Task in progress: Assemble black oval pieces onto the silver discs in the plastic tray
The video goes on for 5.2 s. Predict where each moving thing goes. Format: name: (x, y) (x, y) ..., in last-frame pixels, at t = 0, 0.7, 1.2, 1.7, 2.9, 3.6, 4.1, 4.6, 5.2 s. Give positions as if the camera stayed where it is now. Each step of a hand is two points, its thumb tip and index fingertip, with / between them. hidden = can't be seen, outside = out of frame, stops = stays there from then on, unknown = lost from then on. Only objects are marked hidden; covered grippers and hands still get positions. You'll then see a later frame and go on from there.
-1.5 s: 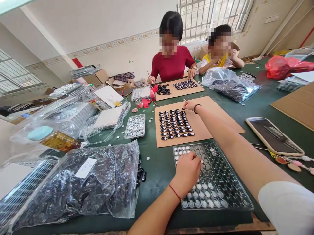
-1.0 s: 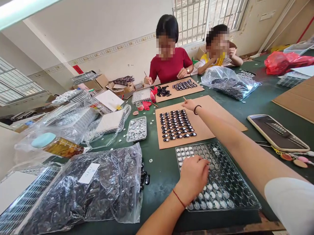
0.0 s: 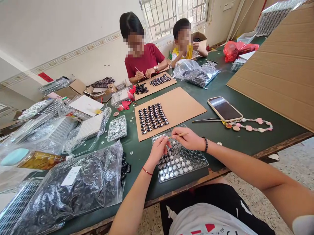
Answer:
thin wooden picker stick: (180, 135) (177, 129) (178, 129) (183, 122) (182, 120) (184, 120) (184, 122) (183, 135) (180, 137)
left hand: (168, 137)/(169, 143) (166, 141)/(165, 147) (171, 141)/(170, 135) (124, 127)/(115, 125) (134, 147)/(131, 149) (152, 133)/(152, 131) (157, 135)/(159, 135) (173, 143)/(171, 140) (173, 144)/(173, 138)
right hand: (173, 137)/(174, 140) (171, 132)/(172, 135) (173, 129)/(174, 133) (179, 122)/(178, 126) (178, 120)/(176, 124) (178, 121)/(178, 125) (178, 122)/(179, 126) (174, 137)/(174, 139) (174, 139)/(174, 142)

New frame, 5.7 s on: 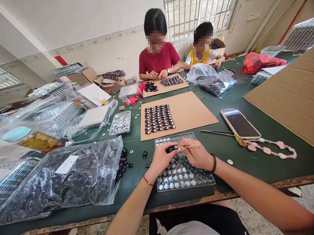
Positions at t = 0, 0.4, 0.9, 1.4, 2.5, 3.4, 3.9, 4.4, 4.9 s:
thin wooden picker stick: (188, 147) (183, 150) (180, 137) (180, 117) (189, 133) (190, 131) (181, 139) (186, 136) (189, 137)
black oval piece: (171, 149) (171, 150) (172, 149) (179, 124) stops
left hand: (179, 151)/(179, 145) (178, 150)/(179, 147) (182, 150)/(182, 143) (161, 142)/(160, 138) (166, 137)/(168, 141) (157, 133)/(160, 131) (172, 143)/(172, 139) (167, 138)/(167, 144) (176, 144)/(175, 145)
right hand: (181, 147)/(181, 151) (179, 150)/(180, 154) (178, 148)/(176, 145) (181, 123)/(180, 123) (181, 135)/(179, 138) (182, 134)/(180, 134) (177, 141)/(176, 142) (180, 136)/(181, 140) (182, 138)/(182, 140)

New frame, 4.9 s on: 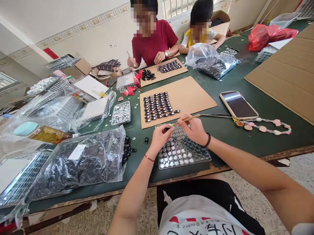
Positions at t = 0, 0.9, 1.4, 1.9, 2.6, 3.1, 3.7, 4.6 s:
thin wooden picker stick: (185, 120) (178, 128) (175, 120) (179, 98) (179, 98) (186, 143) (183, 119) (185, 118)
black oval piece: (166, 129) (166, 129) (168, 126) (175, 106) (176, 109) stops
left hand: (174, 129)/(173, 130) (171, 128)/(173, 126) (173, 126)/(171, 121) (152, 127)/(150, 125) (150, 122)/(153, 121) (159, 122)/(158, 124) (166, 124)/(167, 128) (172, 127)/(173, 124)
right hand: (178, 122)/(179, 124) (174, 131)/(174, 132) (172, 127)/(172, 126) (177, 107)/(176, 106) (176, 102)/(175, 109) (181, 147)/(183, 150) (176, 122)/(176, 124) (181, 118)/(180, 121)

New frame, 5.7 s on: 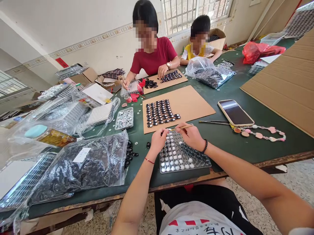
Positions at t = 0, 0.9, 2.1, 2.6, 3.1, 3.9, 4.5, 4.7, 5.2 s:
thin wooden picker stick: (182, 127) (183, 130) (176, 127) (176, 105) (178, 104) (180, 127) (184, 124) stops
black oval piece: (162, 133) (169, 133) (169, 131) (175, 112) stops
left hand: (168, 130)/(169, 133) (175, 135)/(174, 130) (175, 133)/(174, 129) (148, 131)/(144, 129) (151, 128)/(150, 125) (170, 132)/(171, 134) stops
right hand: (177, 129)/(176, 130) (180, 131)/(177, 133) (174, 135)/(173, 136) (177, 111)/(176, 111) (177, 107)/(177, 112) (173, 130)/(174, 131) (178, 125)/(180, 130) (178, 126)/(179, 130) (178, 128)/(180, 130)

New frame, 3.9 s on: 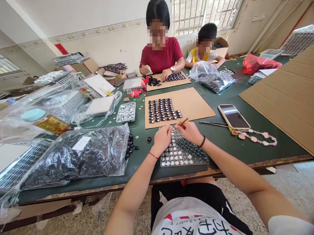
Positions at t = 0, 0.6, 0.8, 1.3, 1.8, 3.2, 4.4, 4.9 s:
thin wooden picker stick: (182, 123) (187, 121) (186, 121) (187, 123) (192, 124) (193, 120) (201, 116) (200, 119)
black oval piece: hidden (164, 128) (165, 129) (166, 129) (172, 132) (173, 128) (138, 113) (161, 122)
left hand: (173, 127)/(173, 129) (170, 126)/(170, 130) (171, 126)/(171, 128) (171, 126)/(171, 130) (179, 133)/(177, 133) (179, 130)/(177, 126) (145, 113)/(142, 111) (163, 121)/(164, 119)
right hand: (176, 125)/(176, 127) (181, 121)/(182, 126) (180, 122)/(181, 126) (181, 124)/(182, 126) (181, 125)/(182, 128) (186, 120)/(186, 123) (193, 116)/(192, 120) (189, 120)/(187, 122)

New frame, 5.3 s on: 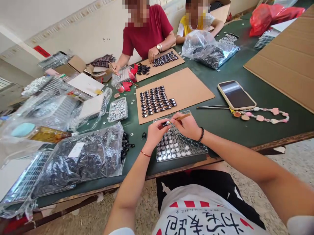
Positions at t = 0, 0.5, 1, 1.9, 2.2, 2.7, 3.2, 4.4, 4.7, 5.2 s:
thin wooden picker stick: (180, 118) (180, 121) (179, 108) (168, 93) (166, 94) (174, 86) (172, 102) (176, 104) (182, 99) (192, 91)
black oval piece: (165, 123) (167, 124) (168, 126) (170, 97) (170, 98) (171, 95) hidden hidden hidden hidden
black oval piece: (144, 136) (144, 136) (144, 136) (145, 137) (145, 137) (148, 132) (149, 120) hidden hidden hidden
left hand: (170, 126)/(170, 121) (171, 126)/(171, 121) (170, 124)/(172, 124) (147, 141)/(142, 135) (147, 137)/(146, 135) (148, 133)/(149, 132) (148, 113)/(149, 111) (166, 115)/(166, 114) (165, 114)/(165, 116) (152, 109)/(150, 109)
right hand: (172, 120)/(173, 122) (171, 122)/(172, 124) (175, 112)/(175, 121) (171, 95)/(170, 96) (170, 96)/(171, 99) (175, 90)/(174, 92) (171, 105)/(170, 109) (171, 104)/(169, 108) (177, 95)/(174, 103) (188, 86)/(181, 96)

